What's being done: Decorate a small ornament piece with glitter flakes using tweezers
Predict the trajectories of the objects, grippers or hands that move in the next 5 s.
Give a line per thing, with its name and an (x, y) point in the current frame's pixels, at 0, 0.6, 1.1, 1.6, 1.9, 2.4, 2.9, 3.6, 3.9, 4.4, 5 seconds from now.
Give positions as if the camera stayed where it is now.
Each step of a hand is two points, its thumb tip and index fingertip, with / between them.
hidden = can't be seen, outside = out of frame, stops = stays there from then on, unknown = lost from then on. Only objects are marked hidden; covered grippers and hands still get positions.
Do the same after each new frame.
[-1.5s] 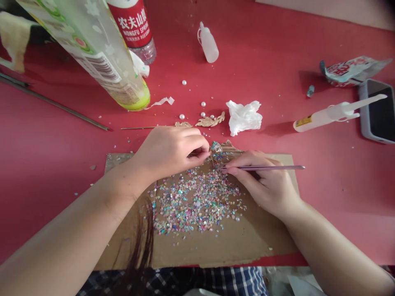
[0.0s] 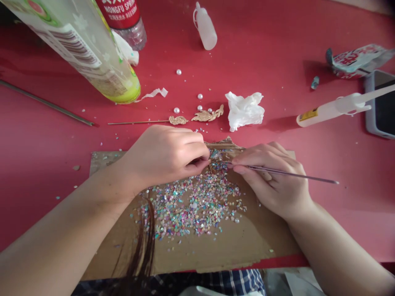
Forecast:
purple metal tweezers: (279, 172) (280, 173) (279, 172) (305, 166) (297, 164) (293, 166) (293, 165) (290, 164) (304, 160) (294, 149) (281, 154)
left hand: (203, 153)/(197, 161) (202, 152)/(197, 160) (201, 152)/(198, 160) (209, 156)/(199, 160) (211, 159)/(199, 165) (212, 160)/(201, 164) (212, 160)/(200, 164) (211, 160)/(200, 164) (211, 159)/(200, 165) (206, 153)/(200, 158) (204, 151)/(199, 156)
right hand: (232, 164)/(232, 171) (234, 166)/(233, 173) (232, 164)/(233, 172) (246, 162)/(242, 168) (241, 162)/(240, 171) (239, 164)/(238, 171) (239, 165)/(239, 172) (238, 164)/(236, 171) (251, 159)/(246, 167) (256, 150)/(252, 166) (247, 157)/(244, 169)

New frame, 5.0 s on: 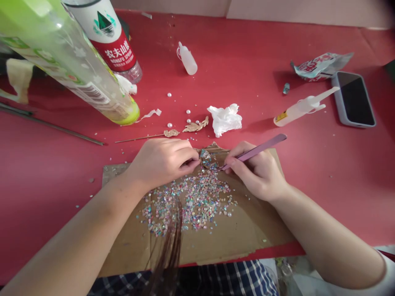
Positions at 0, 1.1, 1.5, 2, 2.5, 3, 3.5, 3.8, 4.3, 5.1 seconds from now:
purple metal tweezers: (254, 152) (246, 169) (243, 179) (247, 168) (250, 161) (246, 168) (246, 167) (246, 167) (246, 167) (256, 165)
right hand: (229, 158)/(228, 168) (218, 173)/(218, 180) (214, 185)/(216, 191) (220, 172)/(222, 180) (226, 166)/(227, 175) (221, 173)/(223, 181) (221, 173)/(223, 181) (221, 173)/(223, 182) (220, 173)/(222, 180) (223, 171)/(226, 179)

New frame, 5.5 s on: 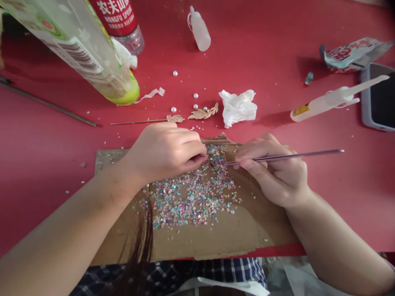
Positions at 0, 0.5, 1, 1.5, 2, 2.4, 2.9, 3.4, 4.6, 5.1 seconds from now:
purple metal tweezers: (281, 157) (275, 161) stops
right hand: (238, 161)/(239, 168) (233, 160)/(237, 169) (233, 161)/(235, 171) (232, 161)/(234, 171) (233, 162)/(235, 173) (233, 163)/(235, 173) (232, 163)/(235, 174) (233, 162)/(235, 173) (231, 162)/(233, 169) (231, 162)/(232, 171)

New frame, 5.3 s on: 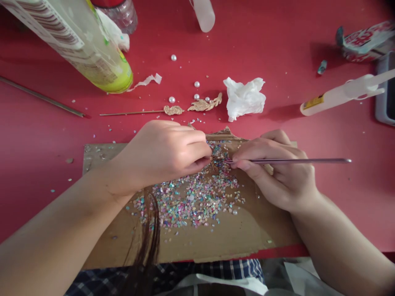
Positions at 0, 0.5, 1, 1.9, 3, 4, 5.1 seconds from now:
purple metal tweezers: (286, 161) (288, 159) (286, 158) (287, 159) (286, 165) (284, 180) (268, 181)
right hand: (236, 160)/(236, 170) (236, 160)/(234, 168) (235, 159)/(236, 167) (237, 159)/(237, 167) (238, 163)/(238, 174) (233, 177)/(235, 188) (224, 180)/(225, 188)

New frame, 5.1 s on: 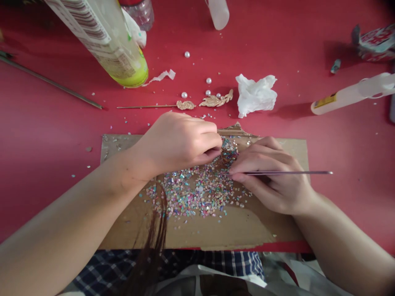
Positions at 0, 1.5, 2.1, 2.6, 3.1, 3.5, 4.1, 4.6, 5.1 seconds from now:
purple metal tweezers: (278, 173) (276, 175) (276, 176) (276, 173) (291, 169) (302, 160) (299, 161) (298, 161) (302, 161)
right hand: (233, 171)/(234, 180) (230, 172)/(231, 179) (230, 172)/(231, 180) (231, 171)/(232, 179) (240, 167)/(240, 177) (246, 155)/(247, 165) stops

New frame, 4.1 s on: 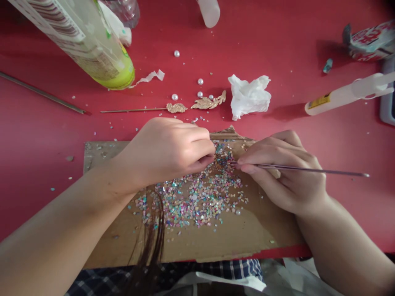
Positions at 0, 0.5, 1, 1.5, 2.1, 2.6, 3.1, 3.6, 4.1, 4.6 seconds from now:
purple metal tweezers: (296, 169) (295, 168) (299, 168) (297, 166) (297, 167) (297, 163) (293, 155) (304, 148) (294, 152) (291, 153)
right hand: (240, 163)/(242, 174) (240, 163)/(242, 171) (240, 163)/(243, 171) (240, 160)/(242, 169) (240, 161)/(243, 170) (241, 159)/(242, 167) (242, 155)/(240, 165) (249, 151)/(247, 162) (244, 152)/(241, 162) (242, 153)/(240, 163)

